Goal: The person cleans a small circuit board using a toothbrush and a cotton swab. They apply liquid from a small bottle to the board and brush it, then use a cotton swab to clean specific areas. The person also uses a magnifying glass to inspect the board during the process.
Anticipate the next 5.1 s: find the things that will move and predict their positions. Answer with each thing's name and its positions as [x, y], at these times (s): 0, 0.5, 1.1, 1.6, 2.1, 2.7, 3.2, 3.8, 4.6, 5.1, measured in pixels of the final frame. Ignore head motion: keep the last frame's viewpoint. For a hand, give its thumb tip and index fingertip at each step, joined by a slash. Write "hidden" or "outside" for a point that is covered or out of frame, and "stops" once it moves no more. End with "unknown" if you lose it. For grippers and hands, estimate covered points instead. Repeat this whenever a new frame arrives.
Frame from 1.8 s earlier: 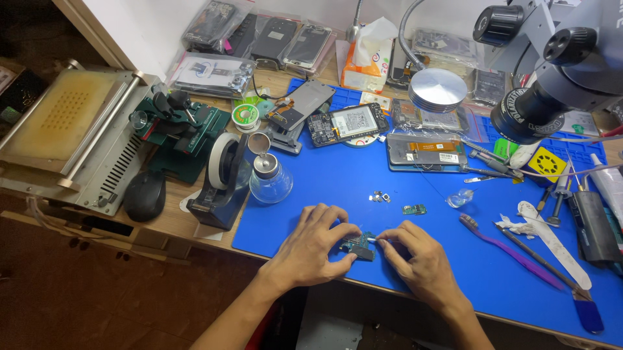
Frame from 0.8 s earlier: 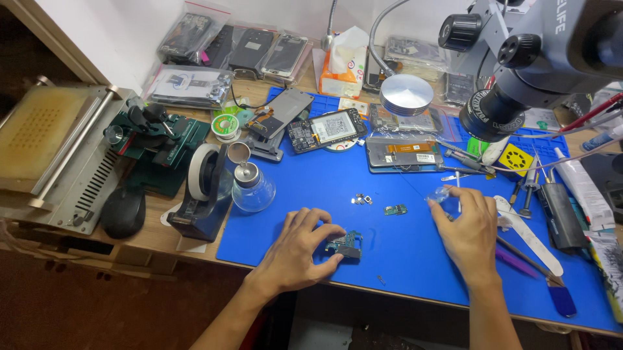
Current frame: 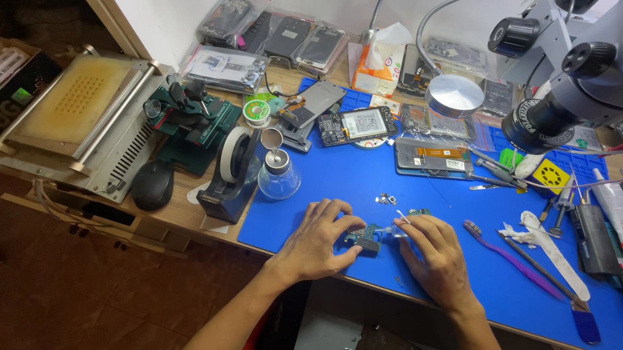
white cotton swab: [404, 218] [401, 221] [474, 206] [432, 222] [385, 234] stops
small clear dropper bottle: [398, 231] [398, 232] [457, 205] [461, 209] stops
right hand: [401, 238]/[398, 220] [401, 237]/[395, 221] [452, 214]/[463, 198] [436, 244]/[445, 230] [389, 241]/[387, 236] stops

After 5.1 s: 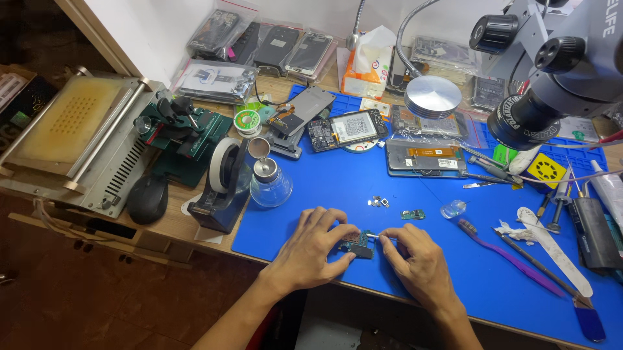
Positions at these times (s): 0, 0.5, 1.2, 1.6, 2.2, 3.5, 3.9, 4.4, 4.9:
white cotton swab: [377, 236] [377, 237] [377, 237] [377, 239] [376, 237] [377, 240] [382, 229] [380, 220] [395, 222]
left hand: [353, 258]/[356, 234] [353, 258]/[356, 234] [353, 258]/[356, 234] [353, 258]/[356, 234] [353, 257]/[356, 234] [354, 258]/[356, 235] [354, 256]/[356, 231] [353, 244]/[354, 223] [352, 246]/[354, 224]
right hand: [382, 241]/[381, 239] [382, 243]/[381, 240] [381, 243]/[381, 240] [381, 244]/[382, 241] [381, 243]/[382, 241] [381, 245]/[380, 243] [391, 239]/[382, 230] [391, 233]/[381, 219] [410, 239]/[399, 226]

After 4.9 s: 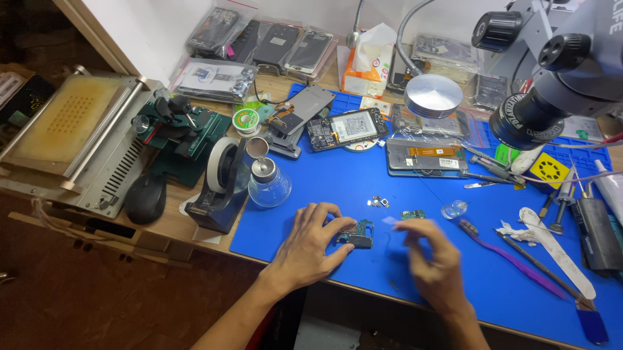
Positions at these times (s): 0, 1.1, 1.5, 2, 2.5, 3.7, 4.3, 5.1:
white cotton swab: [394, 223] [395, 214] [393, 214] [392, 218] [393, 217] [487, 234] [377, 232] [372, 239]
small clear dropper bottle: [455, 209] [392, 232] [391, 231] [390, 232] [390, 232] [451, 204] stops
right hand: [410, 240]/[398, 227] [391, 241]/[393, 220] [393, 238]/[391, 219] [393, 236]/[389, 220] [395, 236]/[390, 221] [477, 230]/[481, 213] [383, 239]/[381, 231] [378, 245]/[377, 240]

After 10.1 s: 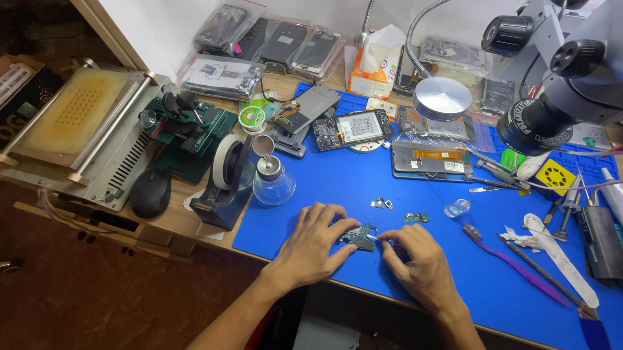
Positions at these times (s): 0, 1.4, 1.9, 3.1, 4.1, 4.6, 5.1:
white cotton swab: [375, 237] [376, 239] [376, 238] [385, 236] [391, 232] [390, 232] [383, 237]
right hand: [382, 245]/[381, 240] [383, 246]/[381, 240] [382, 245]/[380, 240] [392, 240]/[389, 237] [400, 237]/[395, 235] [399, 238]/[395, 236] [389, 242]/[387, 238]

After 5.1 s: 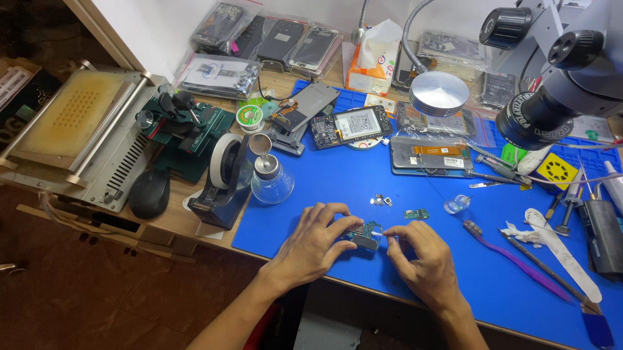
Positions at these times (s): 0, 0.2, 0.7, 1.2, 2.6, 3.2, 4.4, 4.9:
teal phone circuit board: [363, 236] [363, 235] [362, 231] [383, 199] [395, 188] [382, 184] [379, 184] [386, 180]
white cotton swab: [382, 234] [378, 237] [390, 229] hidden [417, 242] stops
white pocket magnifier: [532, 160] [532, 160] [532, 160] [532, 160] [532, 160] hidden [452, 207] [435, 213]
left hand: [354, 246]/[359, 224] [354, 246]/[359, 224] [355, 244]/[358, 219] [378, 217]/[366, 171] [386, 192]/[398, 163] [360, 176]/[390, 161] [358, 171]/[389, 161] [371, 178]/[388, 158]
right hand: [388, 239]/[386, 235] [387, 242]/[384, 237] [400, 236]/[395, 232] [387, 227]/[410, 181] [467, 227]/[490, 214] [524, 153]/[534, 170] [414, 216]/[427, 183] [412, 217]/[432, 208]

